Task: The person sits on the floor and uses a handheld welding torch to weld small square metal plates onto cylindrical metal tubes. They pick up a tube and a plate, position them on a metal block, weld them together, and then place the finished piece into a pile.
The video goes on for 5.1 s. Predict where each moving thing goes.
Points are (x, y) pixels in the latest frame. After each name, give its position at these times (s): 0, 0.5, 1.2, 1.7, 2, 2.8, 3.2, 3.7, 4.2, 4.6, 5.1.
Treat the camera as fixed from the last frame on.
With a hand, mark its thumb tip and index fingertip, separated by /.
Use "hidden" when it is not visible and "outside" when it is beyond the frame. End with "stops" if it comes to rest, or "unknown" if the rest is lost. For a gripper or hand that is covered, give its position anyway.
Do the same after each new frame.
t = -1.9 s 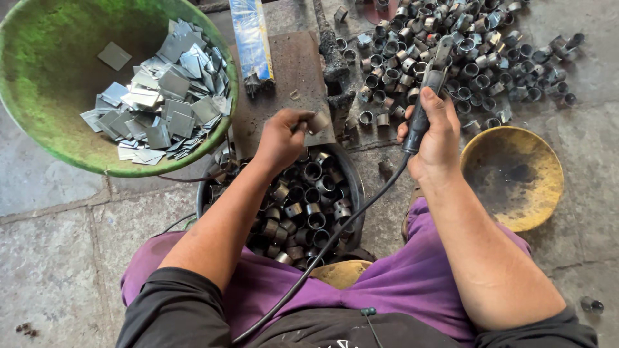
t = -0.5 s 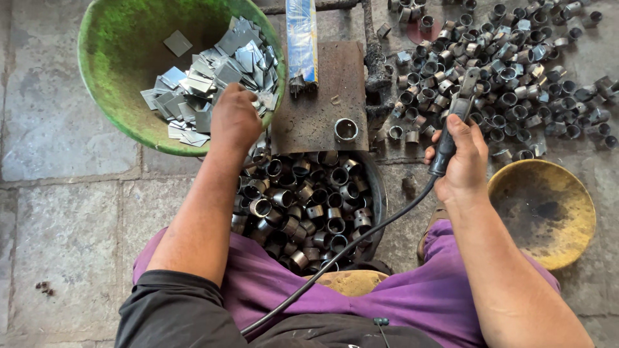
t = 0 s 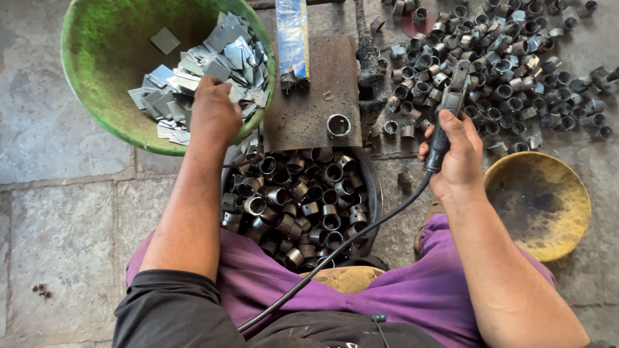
black welding electrode holder: (448, 118) (423, 123) (401, 142) (379, 148) (375, 149) (371, 148) (371, 148) (376, 144) (381, 139) (346, 159) (344, 158)
small square metal plate: (219, 73) (338, 124) stops
left hand: (232, 103)/(229, 86) (334, 137)/(326, 118) (334, 140)/(326, 114) (334, 138)/(330, 132) (335, 138)/(330, 132) (335, 145)/(331, 130) (336, 145)/(332, 134) (325, 147)/(324, 130) (323, 124)/(322, 104) (299, 99)/(297, 82) (299, 102)/(296, 85)
right hand: (447, 113)/(443, 117) (414, 133)/(420, 119) (381, 162)/(409, 131) (365, 175)/(386, 141) (361, 174)/(382, 142) (358, 174)/(379, 142) (358, 174)/(379, 142) (359, 171)/(373, 140) (379, 154)/(389, 123) (352, 181)/(348, 154) (350, 179)/(347, 153)

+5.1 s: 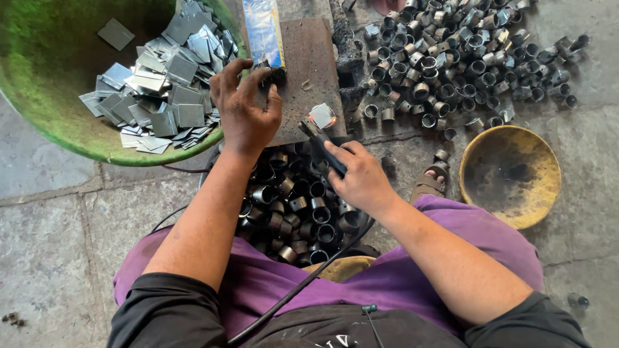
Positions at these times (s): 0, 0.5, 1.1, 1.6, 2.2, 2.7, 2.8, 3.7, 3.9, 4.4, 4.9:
black welding electrode holder: (324, 150) (329, 153) (404, 119) (417, 125) (465, 101) (448, 102) (446, 102) (434, 106) (438, 103) (430, 108) (423, 107)
short metal tube: (322, 120) (322, 120) (322, 120) (322, 131) (416, 125) hidden hidden hidden hidden hidden hidden
small square metal plate: (322, 116) (322, 116) (322, 116) (322, 128) (416, 122) hidden hidden hidden hidden hidden hidden
short metal tube: hidden hidden hidden hidden hidden hidden (299, 182) (316, 121) stops
left hand: (271, 92)/(268, 73) (273, 89)/(268, 73) (310, 135)/(314, 81) (317, 144)/(334, 100) (354, 172)/(357, 129) (292, 190)/(287, 186) (302, 186)/(296, 180) (296, 122)/(303, 115) (231, 89)/(223, 71) (197, 82)/(183, 76) (313, 125)/(310, 109)
right hand: (331, 171)/(326, 144) (332, 168)/(328, 143) (413, 122)/(414, 99) (430, 131)/(433, 106) (472, 117)/(484, 87) (454, 112)/(457, 88) (452, 112)/(455, 87) (444, 110)/(441, 89) (447, 110)/(445, 90) (437, 113)/(437, 93) (433, 113)/(432, 94)

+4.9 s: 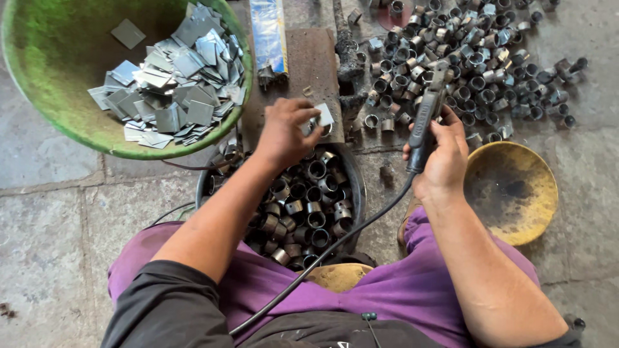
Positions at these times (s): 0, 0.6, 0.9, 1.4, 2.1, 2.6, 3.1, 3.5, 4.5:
black welding electrode holder: (427, 116) (425, 117) (414, 121) (396, 124) (362, 142) (357, 149) (358, 147) (358, 148) (367, 148)
left hand: (319, 130)/(317, 115) (321, 140)/(313, 106) (320, 138)/(311, 100) (321, 136)/(316, 115) (323, 134)/(315, 125) (323, 141)/(316, 127) (324, 141)/(318, 126) (324, 141)/(318, 126) (323, 146)/(318, 125)
right hand: (436, 122)/(435, 104) (434, 123)/(434, 106) (426, 118)/(421, 109) (383, 143)/(392, 126) (352, 168)/(371, 137) (348, 175)/(366, 142) (345, 175)/(365, 141) (345, 174)/(365, 141) (349, 162)/(367, 139)

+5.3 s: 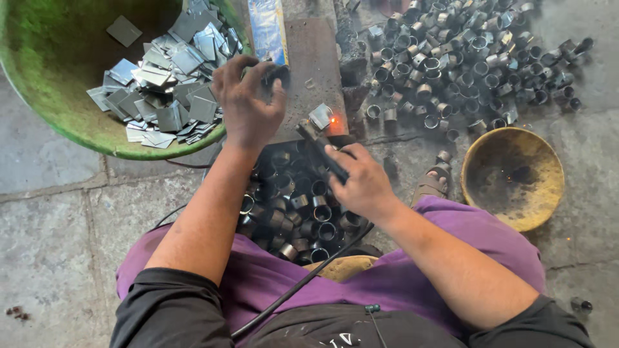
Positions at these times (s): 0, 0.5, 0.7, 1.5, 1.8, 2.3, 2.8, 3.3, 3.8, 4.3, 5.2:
black welding electrode holder: (323, 151) (324, 149) (324, 147) (333, 158) (313, 150) (395, 111) (339, 140) (334, 140) (330, 142) (378, 113) (445, 97)
left hand: (277, 86)/(271, 69) (272, 86)/(268, 71) (274, 86)/(269, 71) (273, 89)/(268, 70) (263, 81)/(257, 63) (293, 108)/(299, 73) (273, 93)/(273, 58) (272, 91)/(272, 58) (273, 88)/(274, 57) (278, 89)/(280, 55) (314, 188)/(334, 164)
right hand: (331, 176)/(327, 147) (331, 175)/(326, 147) (330, 173)/(326, 146) (331, 170)/(325, 149) (325, 179)/(321, 150) (404, 119)/(407, 94) (351, 156)/(352, 136) (346, 154)/(346, 136) (339, 156)/(341, 135) (390, 124)/(389, 102) (489, 97)/(442, 96)

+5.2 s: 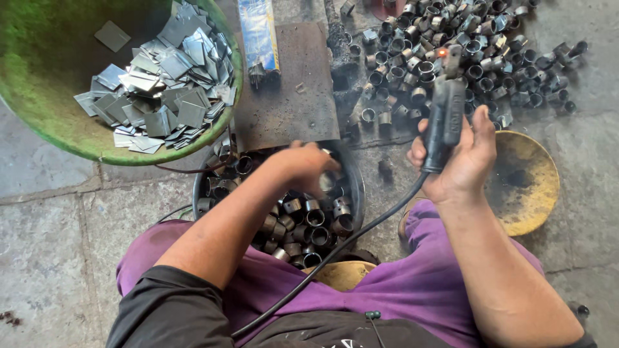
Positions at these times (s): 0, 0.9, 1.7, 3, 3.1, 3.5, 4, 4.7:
black welding electrode holder: (443, 111) (442, 115) (438, 115) (444, 141) (445, 126) (452, 111) (451, 114) (446, 116)
thin welding rod: hidden (257, 77) (259, 77) (317, 121) (274, 61) (352, 119) (323, 99) (291, 65)
left hand: (315, 200)/(335, 175) (290, 87)/(261, 97) (284, 100)/(261, 103) (306, 160)/(310, 155) (277, 110)/(276, 104) (323, 145)/(327, 139) (315, 132)/(320, 124) (292, 119)/(296, 110)
right hand: (487, 111)/(440, 110) (463, 116)/(436, 117) (459, 114)/(434, 117) (437, 167)/(435, 116) (433, 152)/(440, 106) (442, 122)/(446, 107) (440, 125)/(444, 112) (436, 126)/(439, 114)

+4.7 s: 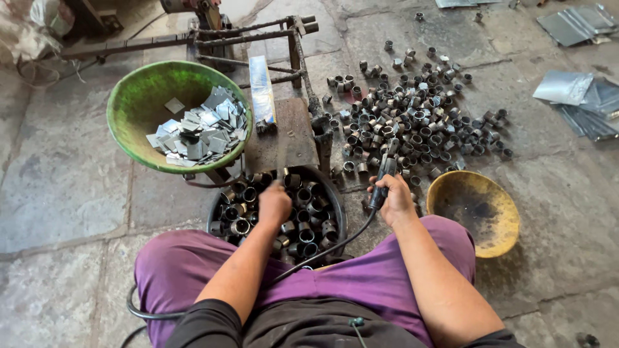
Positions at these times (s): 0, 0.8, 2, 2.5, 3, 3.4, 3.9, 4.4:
black welding electrode holder: (385, 175) (382, 174) (377, 174) (376, 169) (375, 167) stops
thin welding rod: (281, 159) (316, 176) (305, 170) (283, 178) (286, 173) (278, 160) (278, 171) (314, 181)
left hand: (284, 193)/(287, 189) (293, 193)/(298, 191) (295, 183)/(297, 181) (282, 202)/(284, 196) (286, 204)/(289, 196) (273, 202)/(275, 190) (275, 203)/(279, 196) (282, 205)/(290, 194)
right hand: (380, 182)/(382, 175) (377, 180)/(380, 175) (372, 181)/(374, 175) (371, 178)/(369, 169) (372, 174)/(370, 168) (369, 175)/(367, 169) stops

